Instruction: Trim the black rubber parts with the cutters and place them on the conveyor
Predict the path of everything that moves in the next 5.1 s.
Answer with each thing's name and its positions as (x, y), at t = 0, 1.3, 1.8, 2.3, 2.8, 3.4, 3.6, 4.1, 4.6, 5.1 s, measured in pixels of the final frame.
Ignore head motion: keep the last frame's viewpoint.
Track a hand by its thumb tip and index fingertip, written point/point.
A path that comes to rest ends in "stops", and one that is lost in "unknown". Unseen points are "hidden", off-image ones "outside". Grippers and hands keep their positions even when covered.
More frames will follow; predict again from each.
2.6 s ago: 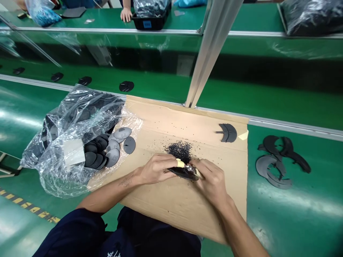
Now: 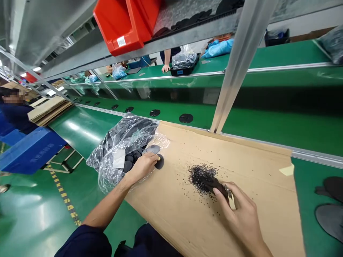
yellow-handled cutters: (230, 198) (227, 199) (225, 200) (225, 202) (222, 206) (224, 209) (222, 209) (219, 208) (220, 209) (222, 209)
curved black rubber piece: (215, 186) (211, 191) (211, 193) (210, 194) (213, 202) (209, 202) (208, 202) (206, 203) (207, 204) (206, 202)
black rubber disc: (159, 161) (201, 189) (201, 191) (200, 192) (201, 192) (195, 189) stops
left hand: (157, 159)/(159, 162) (203, 181)/(207, 178) (205, 185)/(210, 179) (204, 187)/(208, 184) (203, 192)/(206, 191) (206, 201)/(209, 189) (205, 198)/(208, 191) (204, 197)/(204, 192) (203, 197)/(205, 193) (205, 204)/(209, 192)
right hand: (216, 188)/(216, 183) (208, 191)/(209, 190) (207, 192)/(208, 190) (206, 193)/(208, 192) (207, 196)/(207, 193) (210, 198)/(207, 195) (209, 198)/(205, 195) stops

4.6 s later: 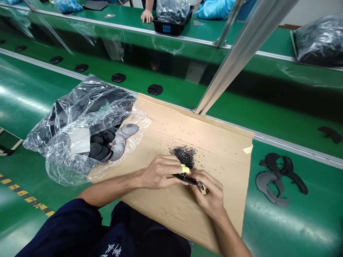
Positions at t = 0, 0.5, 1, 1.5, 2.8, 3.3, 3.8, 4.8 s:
yellow-handled cutters: (202, 187) (203, 187) (195, 179) (193, 177) (211, 185) (197, 179) (196, 178) (201, 172)
curved black rubber piece: (185, 178) (184, 176) (182, 174) (181, 174) (185, 168) (186, 176) (185, 177) (183, 165)
black rubber disc: (184, 178) (183, 176) (180, 174) (180, 175) (184, 169) (185, 177) (184, 178) (180, 166)
left hand: (188, 179)/(190, 175) (188, 184)/(193, 172) (187, 179)/(189, 173) (186, 178)/(185, 173) (179, 164)/(188, 164) (183, 172)/(191, 172) (185, 176)/(191, 174) (185, 168)/(184, 167)
right hand: (190, 179)/(186, 176) (191, 178)/(188, 176) (194, 174)/(188, 168) (196, 172)/(190, 170) (198, 174)/(194, 169) (197, 173)/(190, 166) (194, 171)/(190, 165) (203, 170)/(196, 163)

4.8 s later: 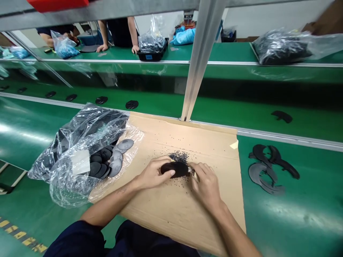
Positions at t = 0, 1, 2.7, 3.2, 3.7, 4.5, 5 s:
curved black rubber piece: (177, 168) (171, 110) (147, 102) stops
black rubber disc: (174, 170) (170, 110) (147, 102) stops
curved black rubber piece: (282, 116) (282, 116) hidden hidden (180, 161) (177, 164) (178, 170)
black rubber disc: (125, 144) (125, 144) (125, 144) (125, 144) (125, 144) (146, 151) (171, 170)
left hand: (175, 170)/(175, 169) (169, 110)/(172, 111) unknown

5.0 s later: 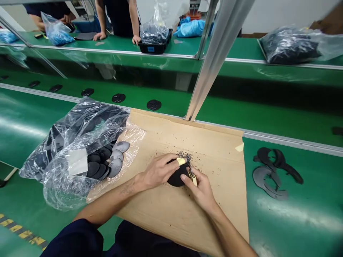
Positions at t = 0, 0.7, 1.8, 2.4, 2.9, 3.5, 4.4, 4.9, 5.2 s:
yellow-handled cutters: (192, 177) (192, 179) (193, 188) (193, 190) (193, 188) (194, 186) (194, 184) (197, 181) (198, 176)
curved black rubber piece: (180, 171) (178, 172) (176, 177) (176, 177) (176, 176) (175, 175) (174, 184) (175, 162) (177, 164)
black rubber disc: (177, 176) (176, 177) (175, 180) (175, 180) (177, 179) (175, 177) (173, 187) (171, 161) (174, 164)
left hand: (176, 165)/(185, 161) (178, 169)/(183, 164) (181, 180)/(183, 172) (180, 180)/(186, 171) (180, 182)/(185, 171) (180, 180)/(183, 171) (178, 178)/(181, 180) (172, 157)/(171, 152) (173, 163)/(170, 155)
right hand: (181, 173)/(184, 178) (180, 174)/(183, 180) (184, 180)/(180, 179) (186, 182)/(179, 178) (184, 181)/(179, 179) (183, 180)/(180, 177) (182, 180)/(181, 181) (183, 181)/(189, 163) (187, 173)/(189, 161)

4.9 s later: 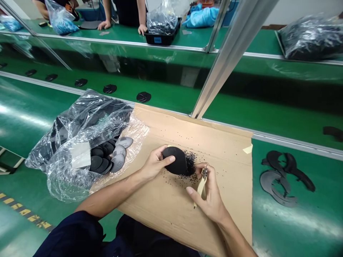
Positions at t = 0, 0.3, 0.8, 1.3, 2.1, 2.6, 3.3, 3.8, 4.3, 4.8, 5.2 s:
yellow-handled cutters: (202, 183) (204, 178) (201, 180) (196, 179) (196, 180) (193, 176) (197, 189) (194, 178) (194, 177) (194, 180) (192, 175)
curved black rubber piece: (180, 161) (182, 164) (182, 170) (179, 171) (178, 173) (178, 172) (179, 169) (180, 175) stops
black rubber disc: (175, 160) (178, 163) (179, 169) (176, 171) (175, 173) (177, 172) (178, 170) (178, 175) (180, 177) stops
left hand: (177, 156)/(176, 151) (178, 163)/(175, 154) (179, 173)/(177, 163) (182, 176)/(188, 165) (181, 179)/(188, 171) (181, 173)/(187, 168) (174, 163)/(183, 160) (180, 174)/(186, 168) (180, 174)/(186, 171) stops
right hand: (188, 182)/(195, 164) (192, 174)/(194, 161) (193, 175)/(194, 162) (193, 176)/(190, 162) (195, 177)/(189, 168) (194, 171)/(190, 163) (191, 184)/(187, 179) (195, 174)/(189, 166) (195, 175)/(189, 165) (196, 175)/(190, 170) (195, 173)/(189, 166)

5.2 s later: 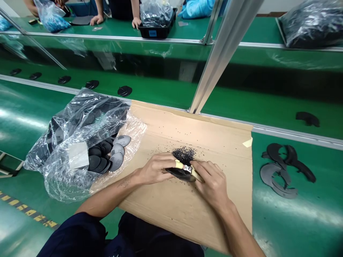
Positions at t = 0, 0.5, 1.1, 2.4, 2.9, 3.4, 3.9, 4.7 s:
yellow-handled cutters: (192, 171) (208, 172) (208, 175) (293, 128) (266, 139) (233, 153) (194, 169) (199, 170)
curved black rubber piece: (181, 173) (182, 162) (184, 151) (157, 96) stops
black rubber disc: (180, 174) (179, 163) (181, 152) (157, 96) stops
curved black rubber piece: (308, 118) (308, 118) (308, 118) (308, 118) (268, 131) (225, 146) (180, 161) (185, 163)
black rubber disc: (123, 141) (123, 141) (123, 141) (123, 141) (123, 141) (123, 141) (123, 141) (181, 170)
left hand: (180, 172)/(185, 167) (180, 164)/(179, 162) (184, 149)/(181, 149) (147, 178)/(153, 174) (140, 181)/(147, 177) (172, 167)/(174, 147) (162, 160)/(163, 160) (181, 163)/(177, 163)
right hand: (195, 168)/(188, 162) (197, 166)/(198, 157) (202, 169)/(201, 162) (289, 132)/(284, 131) unknown

